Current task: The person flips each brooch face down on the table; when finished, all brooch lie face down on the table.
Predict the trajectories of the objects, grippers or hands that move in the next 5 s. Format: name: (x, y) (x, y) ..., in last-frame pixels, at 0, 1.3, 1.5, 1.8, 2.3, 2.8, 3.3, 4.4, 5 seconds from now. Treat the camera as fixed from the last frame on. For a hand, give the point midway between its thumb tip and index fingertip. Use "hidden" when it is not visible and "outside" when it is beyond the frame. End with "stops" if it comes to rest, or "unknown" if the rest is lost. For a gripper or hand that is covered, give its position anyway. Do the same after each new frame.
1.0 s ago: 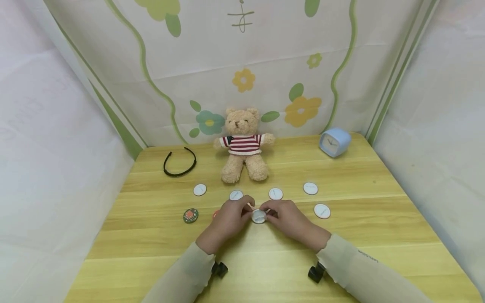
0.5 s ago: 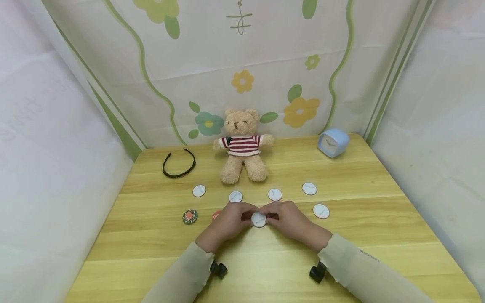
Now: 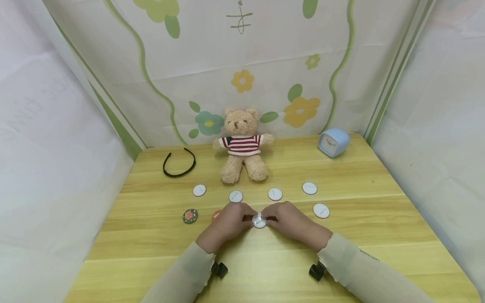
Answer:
round orange-red brooch: (216, 216) (221, 220) (222, 220) (223, 221) (225, 223) (224, 222) (224, 218) (225, 221) (226, 222)
left hand: (257, 221) (220, 222) (220, 222) (223, 223) (224, 224) (224, 224) (222, 219) (222, 221) (218, 222)
right hand: (263, 221) (260, 219) (252, 219) (237, 224) (228, 224) (227, 225) (227, 219) (227, 222) (230, 224)

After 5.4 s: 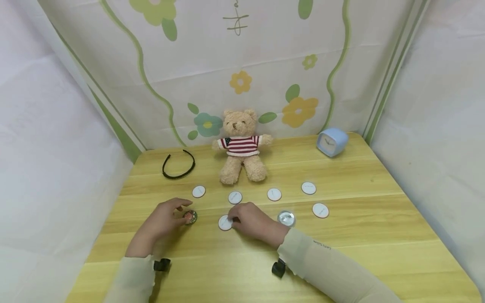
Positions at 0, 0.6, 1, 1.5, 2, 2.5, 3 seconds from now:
round green floral brooch: (189, 217) (194, 219) (198, 221) (199, 222) (199, 219) stops
left hand: (189, 213) (192, 221) (196, 224) (194, 228) (195, 222) (195, 214) (194, 218)
right hand: (229, 225) (228, 223) (210, 219) (202, 222) (201, 220) (201, 213) (201, 215)

